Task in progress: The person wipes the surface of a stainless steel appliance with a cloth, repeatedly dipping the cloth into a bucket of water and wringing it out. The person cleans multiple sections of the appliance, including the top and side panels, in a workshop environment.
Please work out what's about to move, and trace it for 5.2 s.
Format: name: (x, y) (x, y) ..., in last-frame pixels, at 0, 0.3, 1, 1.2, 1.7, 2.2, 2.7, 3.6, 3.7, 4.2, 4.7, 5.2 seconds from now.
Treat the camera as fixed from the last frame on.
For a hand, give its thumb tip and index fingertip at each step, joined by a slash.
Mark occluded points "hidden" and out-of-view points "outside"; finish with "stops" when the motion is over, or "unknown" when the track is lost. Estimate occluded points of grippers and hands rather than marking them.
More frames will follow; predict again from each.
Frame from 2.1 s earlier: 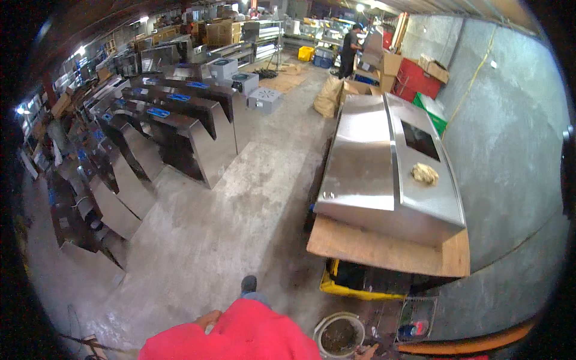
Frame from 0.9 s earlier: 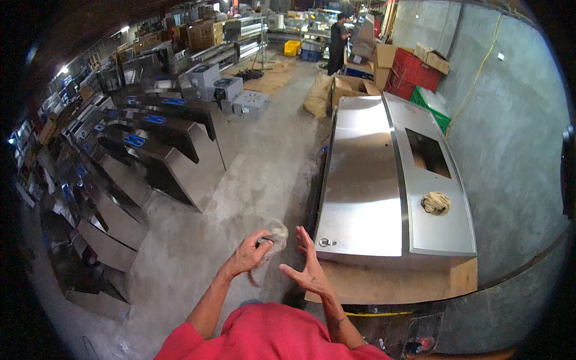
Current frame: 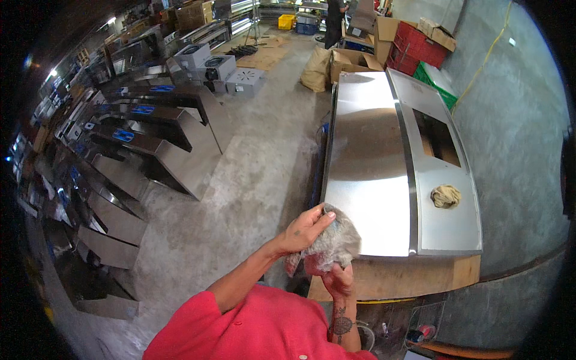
grey cleaning cloth: (334, 240) (344, 247) (355, 255) (351, 254) (346, 250) (345, 249) (343, 279) (329, 257) (326, 257) (325, 250) (302, 258) (280, 188)
left hand: (330, 215)/(337, 217) (330, 233)/(332, 225) (257, 256)/(259, 253) (226, 269)/(227, 266) (218, 290)/(219, 292) (268, 255)/(269, 249) (322, 246)/(325, 234) (269, 250)/(275, 243) (252, 264)/(258, 257) (231, 269)/(236, 263) (215, 259)/(220, 254) (262, 182)/(268, 175)
right hand: (342, 265)/(334, 243) (346, 252)/(360, 237) (346, 253)/(351, 250) (340, 255)/(344, 255) (342, 255)/(343, 250) (338, 261)/(341, 257) (333, 281)/(335, 278) (322, 267)/(326, 256) (325, 269)/(328, 261) (325, 263)/(328, 252) (291, 262)/(296, 260) (272, 192)/(273, 191)

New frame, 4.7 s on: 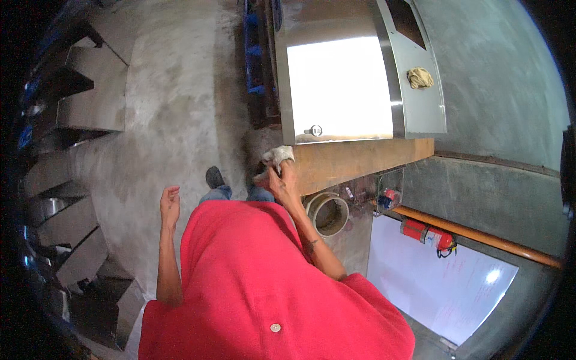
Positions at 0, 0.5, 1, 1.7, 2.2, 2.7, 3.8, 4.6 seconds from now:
grey cleaning cloth: (278, 157) (229, 81) outside outside outside outside outside outside
left hand: (176, 197)/(177, 187) (202, 82)/(207, 69) outside outside outside outside (174, 8)/(174, 12) (159, 19)/(159, 23)
right hand: (268, 166)/(271, 161) (222, 91)/(219, 88) outside outside outside outside outside outside

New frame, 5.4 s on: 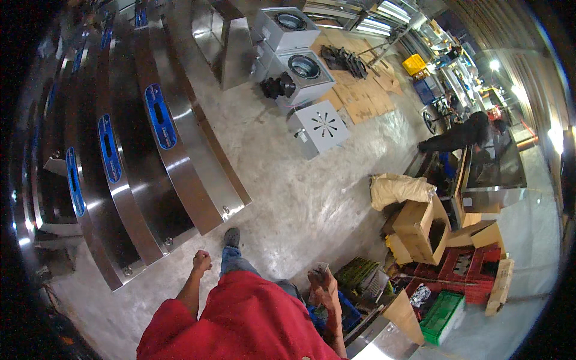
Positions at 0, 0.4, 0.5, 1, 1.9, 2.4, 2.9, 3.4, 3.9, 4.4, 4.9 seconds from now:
grey cleaning cloth: (319, 272) (306, 253) (304, 253) (308, 255) (322, 279) (349, 310) (361, 332) (369, 344) (385, 329) (383, 326) (382, 325)
left hand: (209, 256)/(208, 255) (211, 258)/(210, 257) (209, 256)/(209, 255) (212, 248)/(210, 247) (218, 241)/(216, 241) (238, 273)/(235, 274) (257, 283)/(253, 280) (255, 280)/(252, 278) (261, 285)/(256, 283) (260, 284)/(256, 282) (367, 315)/(371, 308)
right hand: (312, 274)/(314, 270) (297, 258)/(301, 253) (297, 258)/(301, 253) (301, 260)/(304, 256) (316, 281)/(318, 276) (344, 312)/(347, 308) (359, 331)/(360, 329) (366, 343)/(369, 341) (377, 331)/(382, 329) stops

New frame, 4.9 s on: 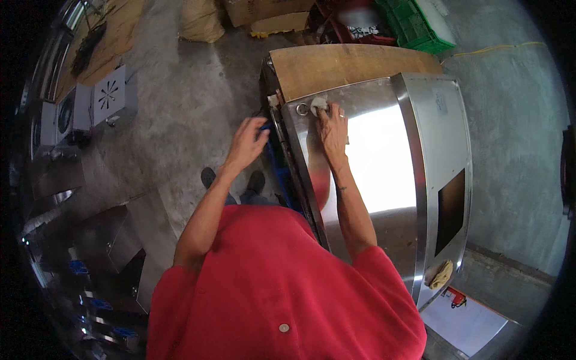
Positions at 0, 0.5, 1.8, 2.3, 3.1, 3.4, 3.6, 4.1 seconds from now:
grey cleaning cloth: (319, 106) (326, 137) (304, 116) (300, 116) (269, 182) (285, 157) (303, 135) (409, 110)
left hand: (264, 133)/(261, 120) (301, 116)/(300, 99) (213, 179)/(212, 166) (204, 184)/(203, 172) (266, 174)/(278, 153) (274, 146)/(278, 142) (304, 119)/(305, 116) (307, 120)/(320, 109)
right hand: (321, 122)/(320, 111) (319, 149)/(322, 138) (304, 128)/(304, 119) (303, 126)/(303, 118) (279, 174)/(279, 175) (295, 163)/(291, 164) (306, 152)/(306, 144) (402, 108)/(407, 108)

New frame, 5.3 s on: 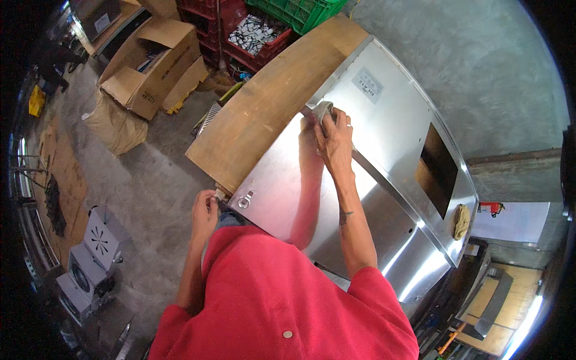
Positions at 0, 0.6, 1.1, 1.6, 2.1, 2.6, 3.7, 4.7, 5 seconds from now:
grey cleaning cloth: (322, 112) (328, 114) (310, 105) (353, 102) (327, 106) (332, 94) (334, 90) (349, 69) (343, 79)
left hand: (213, 199)/(213, 193) (208, 202)/(208, 195) (213, 202)/(213, 194) (213, 194)/(213, 188) (260, 142)/(258, 140) (256, 147)/(254, 143) (258, 148)/(257, 142) (257, 154)/(256, 148) (257, 153)/(256, 147)
right hand: (318, 124)/(323, 112) (327, 121)/(330, 116) (307, 121)/(309, 111) (353, 111)/(352, 103) (326, 121)/(325, 115) (336, 108)/(330, 101) (334, 101)/(331, 93) (345, 76)/(347, 76) (339, 87)/(343, 85)

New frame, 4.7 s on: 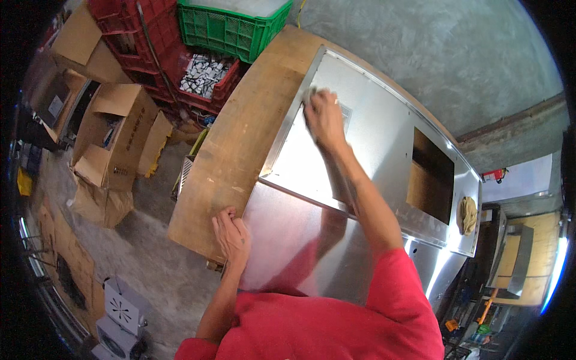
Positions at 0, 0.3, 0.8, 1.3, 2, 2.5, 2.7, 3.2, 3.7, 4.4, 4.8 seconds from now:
grey cleaning cloth: (311, 96) (305, 112) (327, 71) (335, 56) (293, 151) (306, 102) (281, 156) (296, 133) (298, 132) (332, 48) (328, 48)
right hand: (308, 106)/(311, 104) (304, 123)/(307, 119) (321, 77)/(325, 77) (332, 61)/(333, 61) (292, 165)/(292, 159) (304, 118)/(306, 113) (289, 170)/(280, 161) (301, 149)/(297, 142) (305, 137)/(301, 133) (329, 43)/(328, 38) (326, 37)/(326, 35)

